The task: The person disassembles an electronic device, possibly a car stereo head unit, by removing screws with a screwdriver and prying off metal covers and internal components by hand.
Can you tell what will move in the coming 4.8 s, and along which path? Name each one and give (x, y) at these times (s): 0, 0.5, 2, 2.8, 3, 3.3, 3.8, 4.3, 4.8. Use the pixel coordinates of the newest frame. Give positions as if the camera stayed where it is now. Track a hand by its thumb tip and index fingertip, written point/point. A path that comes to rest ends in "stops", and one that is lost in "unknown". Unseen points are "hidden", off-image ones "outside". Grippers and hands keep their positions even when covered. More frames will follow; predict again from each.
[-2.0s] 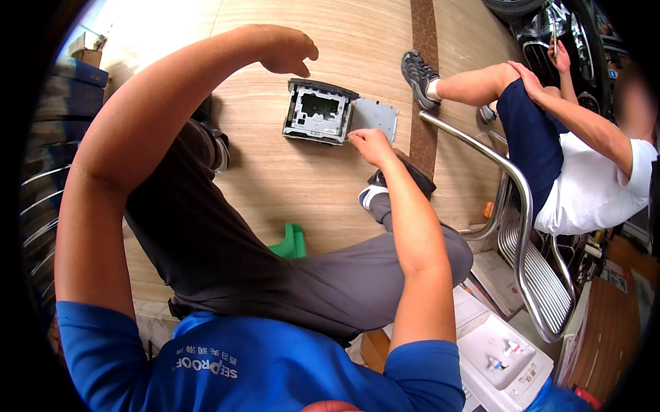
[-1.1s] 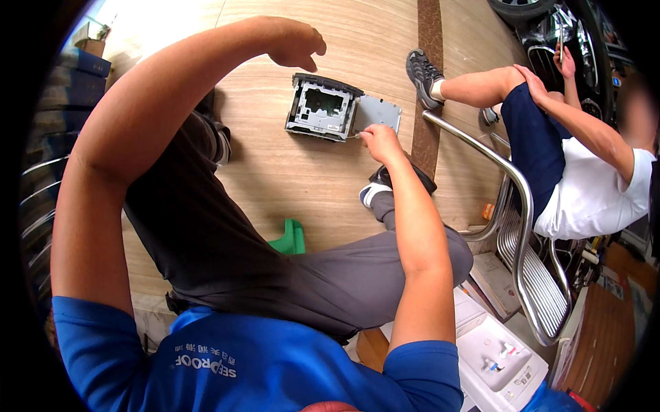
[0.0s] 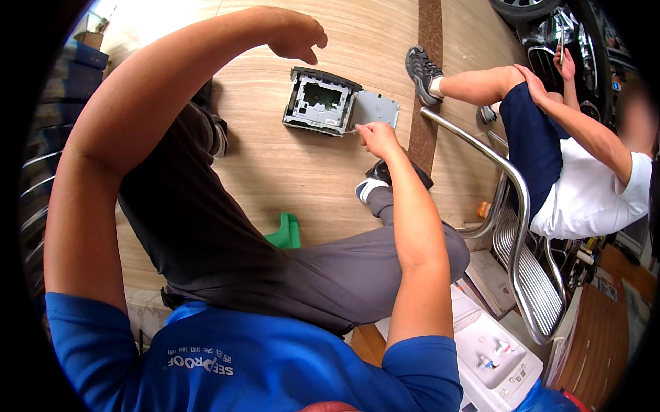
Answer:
small screwdriver with dark handle: (356, 130) (354, 131) (355, 130) (357, 130) (360, 129) (357, 132) (356, 132) (358, 132) (362, 101)
right hand: (358, 127)/(359, 132) (353, 131)/(353, 129) (356, 129)/(356, 126) (360, 127)/(361, 125) (360, 128)/(361, 127) (357, 126)/(359, 127) (357, 130)/(357, 129) (364, 133)/(362, 131) (371, 103)/(366, 97)

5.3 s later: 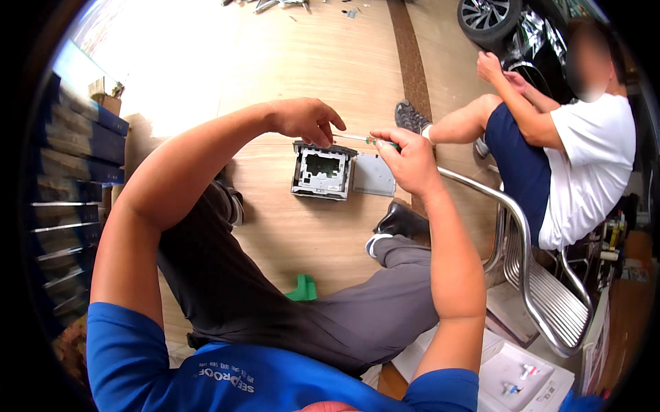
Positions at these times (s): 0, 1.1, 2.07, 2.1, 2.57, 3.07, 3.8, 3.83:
small screwdriver with dark handle: (368, 139) (376, 189) (325, 179) (325, 179) (335, 171) (376, 198) (386, 200) (397, 198)
left hand: (325, 145)/(339, 130) (309, 148)/(318, 128) (304, 148)/(307, 133) (304, 148)/(307, 132) (306, 148)/(311, 131) (290, 148)/(297, 131) (297, 140)/(308, 121) (293, 142)/(303, 122)
right hand: (380, 143)/(375, 135) (378, 172)/(385, 181) (318, 184)/(324, 182) (318, 183)/(324, 181) (339, 171)/(340, 174) (377, 192)/(375, 195) (398, 191)/(395, 191) (395, 186)/(391, 186)

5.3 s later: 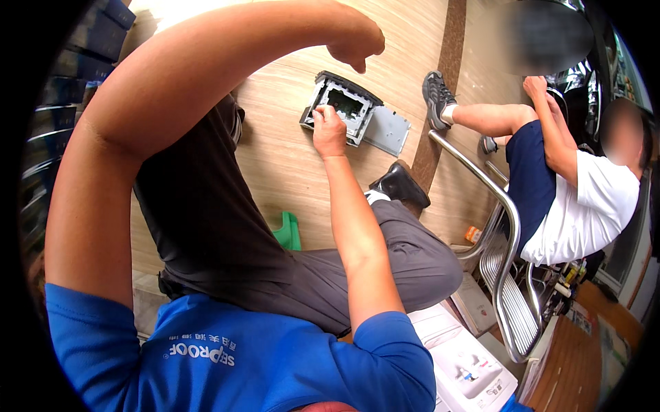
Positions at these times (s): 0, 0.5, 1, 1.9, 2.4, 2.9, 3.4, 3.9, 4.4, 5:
left hand: (357, 72)/(348, 56) (356, 74)/(361, 57) (352, 74)/(360, 59) (347, 72)/(361, 55) (347, 73)/(362, 55) (345, 76)/(358, 57) (348, 84)/(354, 65) (347, 75)/(350, 58) stops
right hand: (315, 111)/(318, 110) (314, 114)/(315, 110) (311, 115)/(313, 110) (310, 119)/(315, 111) (307, 122)/(307, 109) (306, 119)/(308, 110) (316, 119)/(320, 107) (324, 122)/(333, 109) (306, 118)/(311, 108) (309, 119)/(317, 113)

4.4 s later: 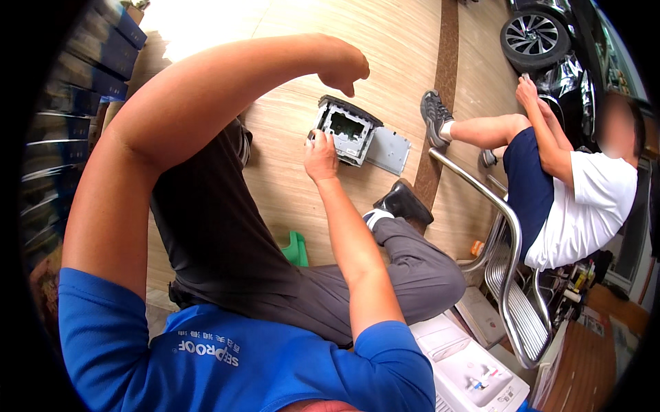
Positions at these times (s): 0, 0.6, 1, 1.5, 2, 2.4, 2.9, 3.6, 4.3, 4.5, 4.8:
right hand: (310, 140)/(315, 130) (313, 140)/(321, 134) (313, 141)/(319, 131) (316, 139)/(322, 136) (316, 140)/(322, 136) (316, 141)/(317, 128) (321, 137)/(330, 130) (312, 135)/(316, 133) (311, 136)/(313, 132) (311, 137)/(312, 128) (315, 138)/(319, 135)

